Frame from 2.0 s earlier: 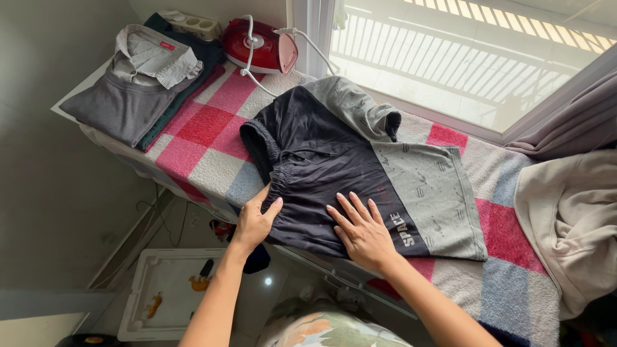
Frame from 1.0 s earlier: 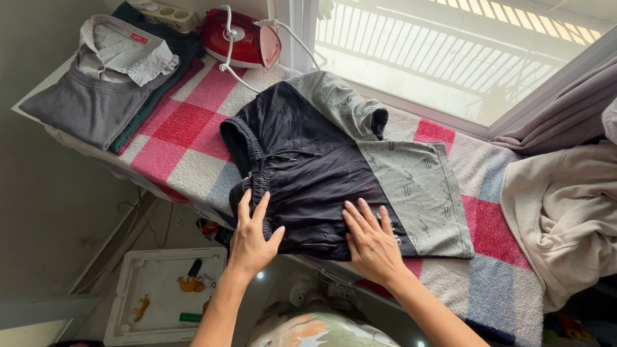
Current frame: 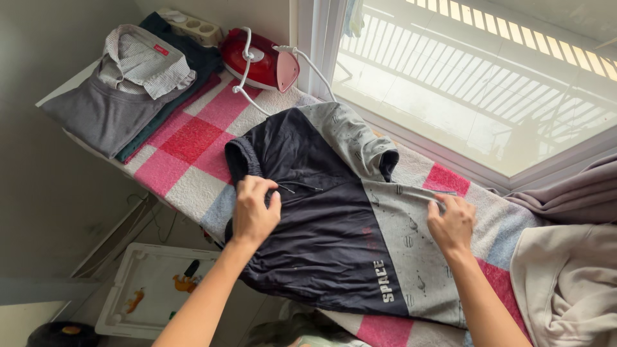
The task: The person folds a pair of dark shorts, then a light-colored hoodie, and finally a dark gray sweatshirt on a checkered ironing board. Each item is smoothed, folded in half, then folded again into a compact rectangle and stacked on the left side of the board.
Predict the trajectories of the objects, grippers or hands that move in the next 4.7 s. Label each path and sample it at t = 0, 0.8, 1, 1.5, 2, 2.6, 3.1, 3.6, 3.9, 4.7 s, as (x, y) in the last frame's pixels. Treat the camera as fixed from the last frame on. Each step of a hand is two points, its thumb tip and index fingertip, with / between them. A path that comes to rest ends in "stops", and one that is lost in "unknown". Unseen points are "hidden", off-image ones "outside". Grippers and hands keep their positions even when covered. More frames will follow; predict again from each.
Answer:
dark shorts with gray panels: (342, 217) (335, 203) (337, 202) (328, 195) (341, 219) (338, 223) (350, 232) (352, 242) (344, 245) (340, 237)
left hand: (278, 196)/(272, 188) (250, 158)/(237, 148) (244, 153)/(245, 139) (231, 146)/(228, 130) (250, 198)/(256, 184) (244, 175)/(241, 181) (240, 182)/(238, 183) (227, 238)/(234, 234) (236, 244)/(237, 245) (219, 207)/(234, 209)
right hand: (431, 205)/(438, 194) (441, 181)/(426, 181) (427, 152)/(412, 152) (393, 115)/(394, 115) (452, 199)/(438, 195) (433, 118)/(432, 126) (526, 168)/(531, 163) (492, 278)/(496, 278) (454, 322)/(460, 317) (498, 286)/(498, 290)

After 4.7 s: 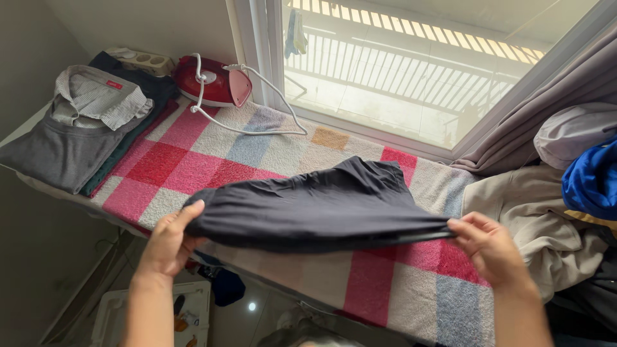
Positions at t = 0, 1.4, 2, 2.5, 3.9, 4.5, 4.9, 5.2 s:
dark shorts with gray panels: (313, 210) (309, 186) (307, 186) (311, 186) (321, 185) (325, 187) (329, 181) (353, 167)
left hand: (195, 205)/(210, 207) (207, 182)/(199, 165) (267, 165)/(254, 144) (311, 167)/(301, 143) (254, 196)/(244, 172) (227, 200)/(220, 201) (239, 172)/(240, 161) (313, 150)/(310, 135)
right hand: (454, 222)/(455, 225) (413, 173)/(414, 170) (344, 152)/(352, 132) (308, 162)/(309, 144) (375, 192)/(388, 168) (293, 162)/(299, 144) (292, 192)/(293, 174) (368, 151)/(345, 153)

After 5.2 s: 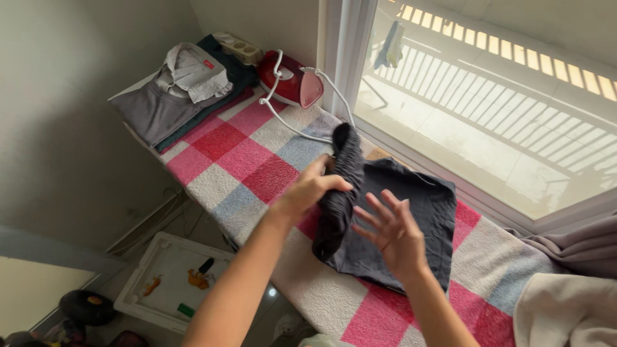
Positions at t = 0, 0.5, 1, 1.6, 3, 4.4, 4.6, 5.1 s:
dark shorts with gray panels: (381, 217) (399, 228) (400, 215) (416, 211) (355, 209) (365, 211) (359, 213) (221, 145)
left hand: (343, 185)/(348, 167) (349, 206)/(340, 191) (368, 175)/(356, 174) (368, 149)/(373, 158) (284, 239)/(283, 235) (328, 218)/(313, 214) (319, 205)/(319, 208) (172, 117)/(192, 125)
right hand: (407, 203)/(383, 193) (435, 227)/(437, 215) (366, 226)/(379, 216) (397, 230)/(401, 204) (433, 264)/(409, 247) (396, 222)/(427, 215) (393, 218)/(388, 223) (277, 149)/(285, 150)

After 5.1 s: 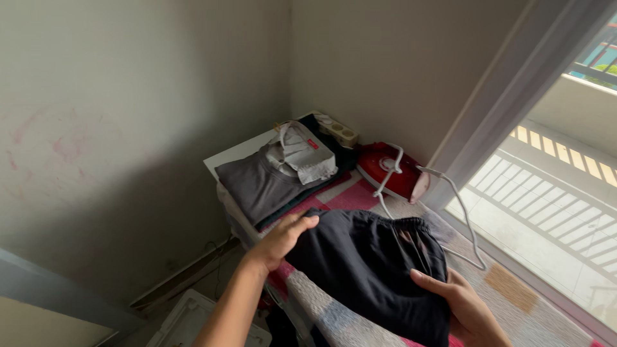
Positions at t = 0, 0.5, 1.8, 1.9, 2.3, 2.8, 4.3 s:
dark shorts with gray panels: (371, 265) (297, 158) (275, 177) (276, 177) (276, 178) (286, 190) (286, 190)
left hand: (313, 219)/(325, 227) (251, 112)/(256, 119) (282, 223)/(262, 163) (283, 222)/(262, 163) (281, 218)/(260, 161) (368, 234)/(363, 189) outside
right hand: (417, 270)/(412, 265) (313, 180)/(317, 178) (312, 172)/(327, 165) (314, 175)/(328, 169) (340, 186)/(343, 182) (455, 256)/(454, 251) outside

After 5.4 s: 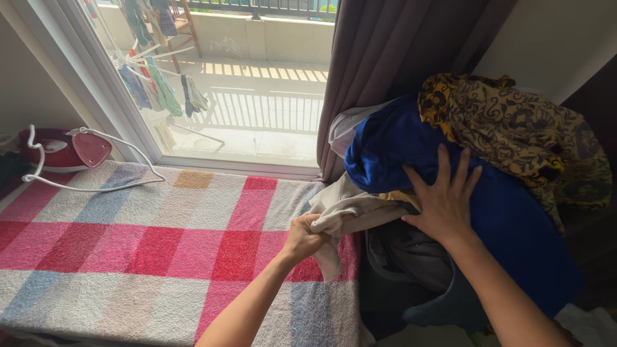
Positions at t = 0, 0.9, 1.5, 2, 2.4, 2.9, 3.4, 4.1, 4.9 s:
light beige hoodie: (347, 214) (255, 234) (243, 248) (244, 251) (139, 244) (156, 250) (158, 246) (182, 242) (130, 149)
left hand: (331, 236)/(335, 225) (142, 215)/(135, 205) (129, 266)/(123, 252) (108, 296)/(101, 281) outside outside outside (125, 254)/(127, 223) outside
right hand: (403, 218)/(406, 171) (410, 202)/(413, 170) (334, 230)/(328, 196) (275, 219)/(257, 211) (215, 154)/(206, 143) (224, 253)/(230, 245) (217, 145)/(220, 147) (253, 259)/(269, 236) (316, 80)/(314, 80)

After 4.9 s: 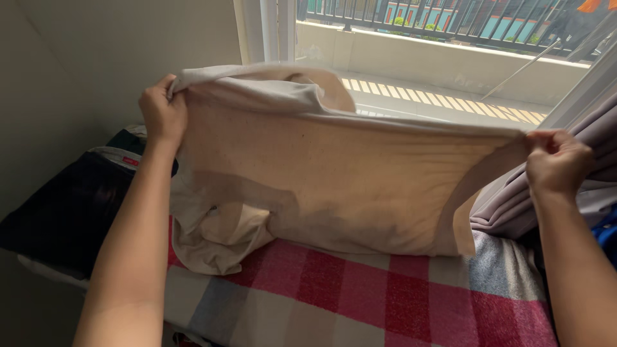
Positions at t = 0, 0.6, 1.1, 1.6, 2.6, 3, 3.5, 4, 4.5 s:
light beige hoodie: (318, 173) (326, 244) (335, 280) (323, 279) (323, 246) (330, 259) (333, 265) (328, 275) (318, 272)
left hand: (177, 89)/(185, 88) (193, 261)/(209, 251) (190, 340)/(213, 335) (262, 267)/(252, 246) (232, 165)/(233, 159) (280, 236)/(264, 214) (243, 252)/(260, 239) outside (209, 284)/(199, 288)
right hand: (536, 138)/(533, 136) (503, 279)/(489, 277) (499, 340)/(497, 336) (362, 237)/(385, 213) (385, 179)/(388, 169) (421, 239)/(444, 225) (458, 252)/(465, 255) (457, 304)/(488, 293) (463, 312)/(473, 317)

